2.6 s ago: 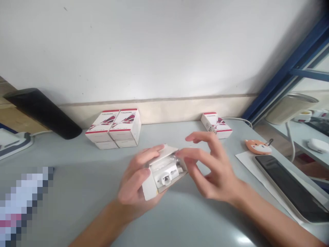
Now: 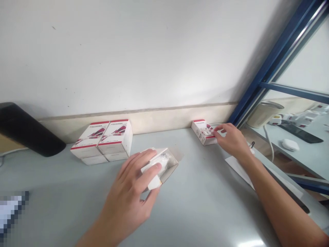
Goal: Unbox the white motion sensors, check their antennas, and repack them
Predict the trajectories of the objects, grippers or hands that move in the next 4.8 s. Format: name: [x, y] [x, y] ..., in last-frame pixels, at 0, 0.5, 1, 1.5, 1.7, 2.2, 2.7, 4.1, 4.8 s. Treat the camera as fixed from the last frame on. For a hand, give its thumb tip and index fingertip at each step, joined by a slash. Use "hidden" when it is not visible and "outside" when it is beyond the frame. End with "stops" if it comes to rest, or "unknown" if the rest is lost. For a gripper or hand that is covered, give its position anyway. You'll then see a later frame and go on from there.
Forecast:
white and red sensor box: [160, 169] [161, 168] [161, 172] [162, 173] [164, 173] [172, 165] [140, 160] [139, 155] [141, 155]
white motion sensor with antenna: [162, 163] hidden hidden hidden hidden hidden [189, 152] [182, 157] [175, 166]
clear plastic bag: hidden hidden hidden hidden hidden hidden [192, 150] [184, 154] [178, 163]
left hand: [151, 176]/[162, 170] [157, 177]/[165, 169] [164, 183]/[173, 183] [167, 187]/[174, 185] [164, 185]/[177, 184] [167, 178]/[181, 171] [145, 168]/[125, 149] [157, 186]/[169, 182] [177, 190]/[176, 165]
right hand: [215, 132]/[215, 132] [181, 162]/[174, 157] [178, 158]/[173, 159] [180, 154]/[174, 156] [177, 156]/[175, 158] [192, 145]/[184, 147] [198, 138]/[202, 137] [190, 137]/[194, 143] [184, 145]/[188, 151]

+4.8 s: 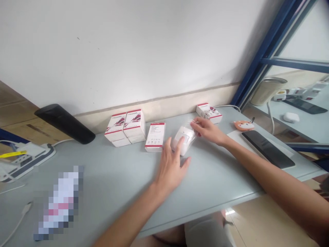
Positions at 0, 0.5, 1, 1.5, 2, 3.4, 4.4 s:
white motion sensor with antenna: [184, 140] [184, 140] [182, 140] [180, 140] [183, 138] [180, 138] [169, 133]
clear plastic bag: [186, 137] [195, 125] [190, 119] [183, 121] stops
left hand: [187, 158]/[184, 139] [188, 149]/[176, 127] [187, 147]/[174, 128] [187, 148]/[175, 139] [189, 147]/[176, 138] [185, 146]/[172, 136] [178, 137]/[163, 131]
right hand: [190, 123]/[193, 129] [204, 108]/[204, 118] [198, 128]/[189, 123] [189, 124]/[191, 134] [200, 111]/[200, 120] [205, 108]/[204, 118] [193, 121]/[191, 122]

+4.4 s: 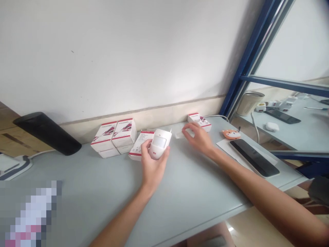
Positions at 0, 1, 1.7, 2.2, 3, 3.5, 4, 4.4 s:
white motion sensor with antenna: [159, 143] [171, 149] [173, 150] [167, 145] [170, 143] [169, 140] stops
clear plastic bag: [178, 132] [188, 130] [187, 132] [175, 136] [172, 135] [170, 137] stops
left hand: [168, 147]/[154, 141] [177, 156]/[165, 144] [178, 158]/[167, 146] [174, 151]/[158, 136] [168, 153]/[165, 140] [171, 151]/[168, 146] [170, 149]/[162, 137] [172, 151]/[162, 137]
right hand: [184, 131]/[183, 132] [194, 124]/[195, 125] [192, 126]/[190, 127] [185, 126]/[174, 129] [172, 154]/[167, 141] [172, 155]/[167, 144] [173, 156]/[170, 146] [171, 153]/[170, 144]

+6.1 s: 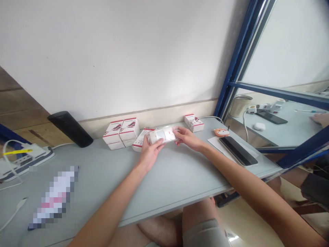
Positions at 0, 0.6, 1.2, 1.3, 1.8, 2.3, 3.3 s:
white motion sensor with antenna: [162, 135] [169, 138] [167, 142] [169, 139] [167, 138] [166, 143] [175, 138]
clear plastic bag: [162, 134] [169, 137] [167, 142] [169, 139] [166, 138] [166, 143] [175, 138]
left hand: [163, 139]/[156, 132] [168, 144]/[161, 133] [158, 136]/[164, 136] [157, 136]/[165, 136] [161, 139]/[169, 143] [156, 140]/[170, 145] [167, 145]/[162, 137]
right hand: [174, 130]/[171, 132] [177, 126]/[180, 131] [175, 126]/[179, 135] stops

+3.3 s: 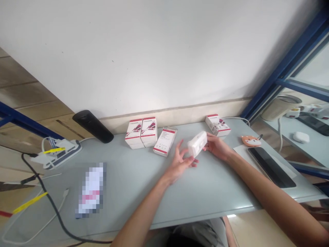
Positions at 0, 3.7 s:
white motion sensor with antenna: [197, 143] [185, 146]
clear plastic bag: [197, 143] [184, 147]
left hand: [194, 155]/[183, 140] [57, 95]/[60, 95]
right hand: [203, 137]/[201, 138] [190, 143]/[193, 143]

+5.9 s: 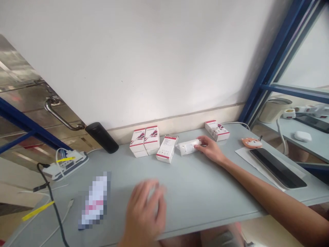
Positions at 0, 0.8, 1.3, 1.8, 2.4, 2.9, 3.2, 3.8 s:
white and red sensor box: [167, 148] [182, 152] [179, 155] [173, 155] [172, 156] [171, 158] [172, 155] [177, 153]
white motion sensor with antenna: [189, 147] [193, 130] [177, 129] [171, 136] [166, 139] [169, 142] [171, 150] hidden
clear plastic bag: [187, 147] [192, 128] [175, 127] [170, 135] [166, 138] [168, 140] [171, 149] hidden
left hand: [157, 182]/[163, 177] [182, 157]/[184, 144] [181, 158]/[173, 144] [179, 157]/[162, 142] [172, 153]/[153, 140] [170, 156]/[161, 146] [172, 158]/[165, 148] [175, 158]/[173, 149]
right hand: [195, 145]/[196, 140] [197, 135]/[201, 137] [181, 138]/[187, 137] [180, 143]/[184, 143] [179, 145]/[179, 142] [179, 149]/[177, 138] [181, 148]/[179, 150] [181, 145]/[181, 134]

